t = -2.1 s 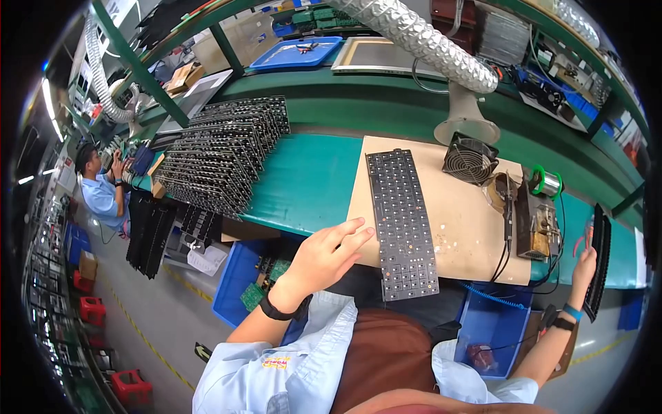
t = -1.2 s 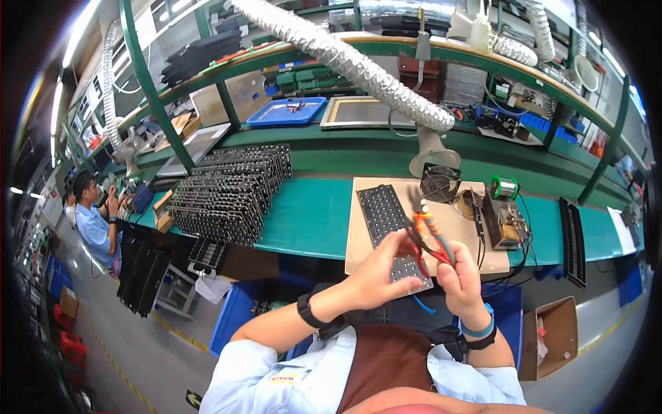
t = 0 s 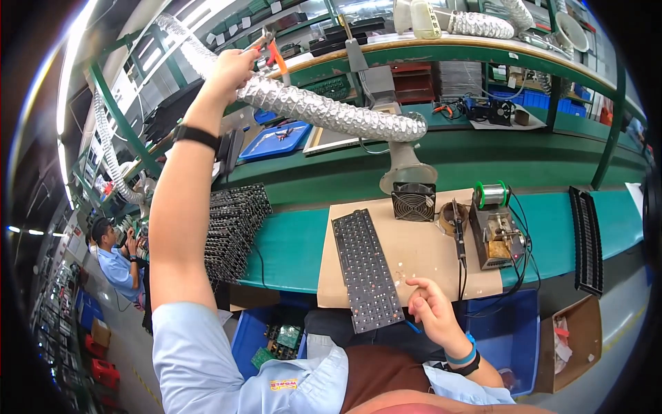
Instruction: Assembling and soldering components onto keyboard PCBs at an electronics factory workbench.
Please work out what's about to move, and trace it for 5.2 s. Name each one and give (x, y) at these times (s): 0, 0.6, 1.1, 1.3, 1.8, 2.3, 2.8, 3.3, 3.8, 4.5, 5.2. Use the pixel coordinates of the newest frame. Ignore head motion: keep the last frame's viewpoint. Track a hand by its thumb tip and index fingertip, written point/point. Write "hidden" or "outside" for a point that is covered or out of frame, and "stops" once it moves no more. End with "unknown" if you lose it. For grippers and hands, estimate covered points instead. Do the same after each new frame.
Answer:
red and orange handled pliers bunch: (269, 51) (288, 65) hidden hidden hidden hidden hidden hidden hidden hidden hidden
green plastic bag of components: hidden hidden hidden hidden hidden (183, 255) (183, 243) (184, 244) (165, 240) (129, 244) (249, 265)
left hand: (253, 53)/(252, 64) (273, 63)/(269, 66) (267, 59)/(265, 66) (242, 136)/(246, 126) (154, 288)/(154, 286) (175, 264)/(171, 262) (182, 246)/(172, 236) (180, 246)/(177, 245) (160, 243)/(158, 241) (123, 247)/(121, 243) (223, 267)/(218, 257)
right hand: (415, 298)/(410, 283) (428, 298)/(423, 286) (429, 308)/(425, 299) (428, 311)/(427, 301) (426, 289)/(425, 281) (499, 261)/(502, 252) (504, 260)/(508, 251) (442, 272)/(452, 264) (445, 269)/(453, 260) (465, 271)/(468, 259) (371, 305)/(369, 283)

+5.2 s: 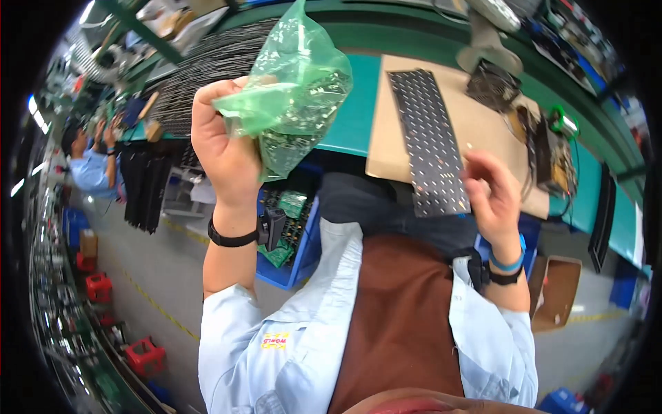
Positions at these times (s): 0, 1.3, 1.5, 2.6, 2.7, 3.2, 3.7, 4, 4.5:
green plastic bag of components: (293, 98) (379, 100) (378, 99) (375, 97) (354, 89) (384, 97) (387, 104) (336, 77) (314, 66)
left hand: (249, 101)/(238, 84) (349, 110)/(358, 104) (350, 108)/(357, 101) (339, 102)/(347, 93) (323, 94)/(332, 87) (368, 108)/(358, 92) (381, 128)/(370, 87) (333, 72)/(328, 59) (323, 56)/(311, 48)
right hand: (468, 180)/(470, 150) (405, 113)/(418, 74) (408, 116)/(410, 85) (436, 107)/(439, 97) (437, 117)/(440, 107) (413, 123)/(415, 116) (404, 125)/(409, 118) (455, 137)/(457, 131) (479, 158)/(479, 149)

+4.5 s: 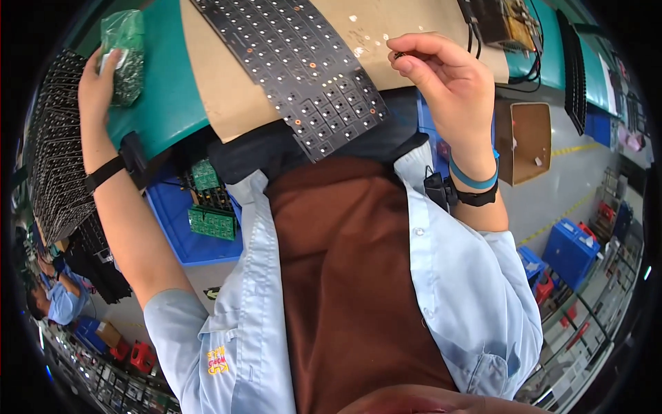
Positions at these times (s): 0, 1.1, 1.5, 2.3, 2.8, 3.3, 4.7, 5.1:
green plastic bag of components: (124, 58) (106, 78) stops
black keyboard PCB: (288, 57) (265, 18) hidden (235, 64) (257, 74) (269, 72) (248, 23) (254, 27)
left hand: (117, 49)/(105, 49) (248, 103)/(263, 81) unknown
right hand: (401, 59)/(395, 44) (438, 76)/(436, 65) (416, 77)/(411, 67) (373, 118)/(358, 118) (376, 119)/(356, 112) (392, 114)/(365, 107) (371, 85)/(364, 92) (360, 79)/(348, 89)

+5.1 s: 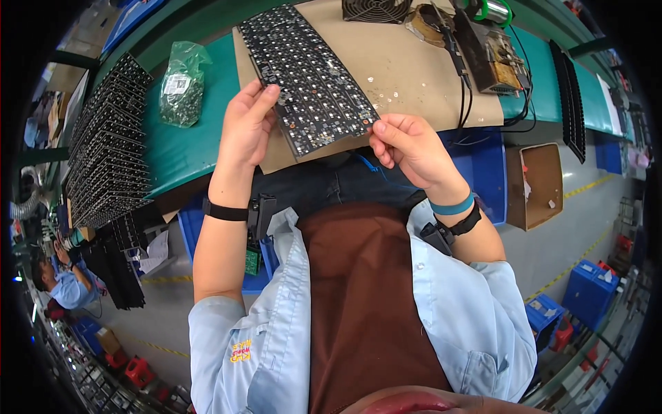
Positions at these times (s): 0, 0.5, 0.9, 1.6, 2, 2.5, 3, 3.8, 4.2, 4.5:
black keyboard PCB: (305, 80) (303, 88) (297, 89) (298, 95) stops
black keyboard PCB: hidden hidden hidden hidden hidden hidden hidden (114, 236) (120, 220) (113, 209)
left hand: (275, 86)/(282, 76) (278, 129)/(259, 100) (282, 149)/(266, 114) (226, 186)/(218, 165) (275, 183)/(272, 166) (284, 162)/(281, 144) (263, 189)/(256, 173) (108, 227)/(145, 217) (113, 203)/(148, 195) (108, 202)/(143, 196)
right hand: (377, 126)/(369, 134) (370, 143)/(365, 152) (363, 155)/(354, 160) (390, 133)/(380, 131) (394, 117)/(385, 115) (394, 117)/(385, 114) (397, 121)/(388, 117) (420, 128)/(411, 124) (428, 140)/(420, 135) (402, 128)/(395, 124)

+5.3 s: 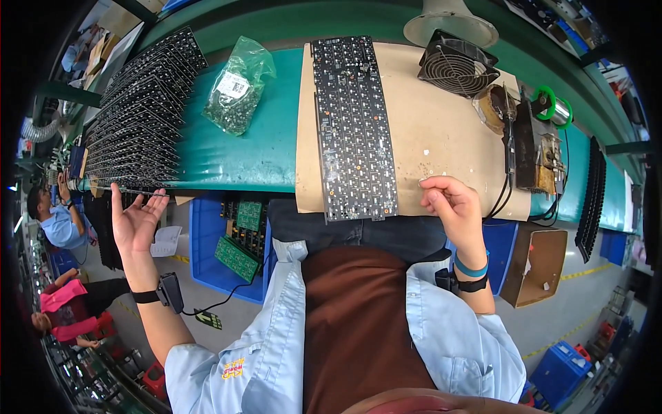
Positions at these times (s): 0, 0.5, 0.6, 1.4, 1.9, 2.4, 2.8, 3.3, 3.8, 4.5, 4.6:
black keyboard PCB: (129, 187) (96, 249) (86, 261) (139, 119) (391, 155) (404, 136) (282, 157) (227, 208) (236, 210) stops
left hand: (114, 184)/(145, 189) (89, 270)/(105, 224) (86, 295)/(93, 231) (270, 306)/(220, 206) (257, 222)/(230, 166) (225, 212)/(167, 173) (324, 286)/(275, 162) (234, 231)/(215, 189) (238, 240)/(216, 202) (248, 244)/(216, 207) (247, 244)/(215, 208)
right hand: (430, 191)/(423, 186) (441, 201)/(435, 194) (449, 200)/(443, 193) (447, 210)/(440, 189) (482, 233)/(471, 224) (499, 192)/(485, 210) (454, 194)/(435, 225) (435, 208)/(427, 200) (436, 198)/(431, 185) (436, 200)/(432, 189) (436, 201)/(433, 190)

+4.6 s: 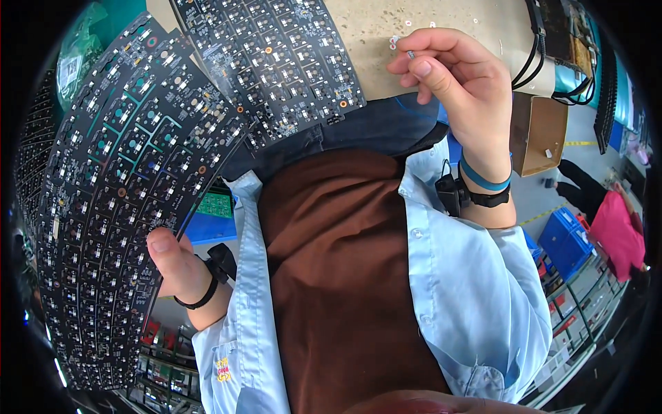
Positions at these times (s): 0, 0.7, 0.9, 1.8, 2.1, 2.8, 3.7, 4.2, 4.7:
black keyboard PCB: (122, 197) (118, 193) (112, 196) (118, 209) (109, 213) (109, 208) (134, 188) (144, 197) (152, 203)
tiny black switch component: (410, 55) (404, 47) (398, 39) (402, 46) (401, 45) (414, 49) (421, 27) (365, 32) (309, 53)
left hand: (152, 230)/(103, 205) (147, 226)/(101, 201) (145, 228)/(94, 211) (159, 232)/(100, 202) (150, 245)/(92, 209) (131, 277)/(88, 211) (171, 256)/(102, 203) (187, 259)/(116, 199) (205, 261)/(145, 184)
right hand: (415, 58)/(402, 43) (411, 50)/(394, 35) (407, 46)/(391, 31) (407, 51)/(397, 38) (406, 49)/(394, 36) (419, 53)/(405, 42) (410, 54)/(412, 5) (358, 70)/(359, 7) (326, 57)/(318, 18)

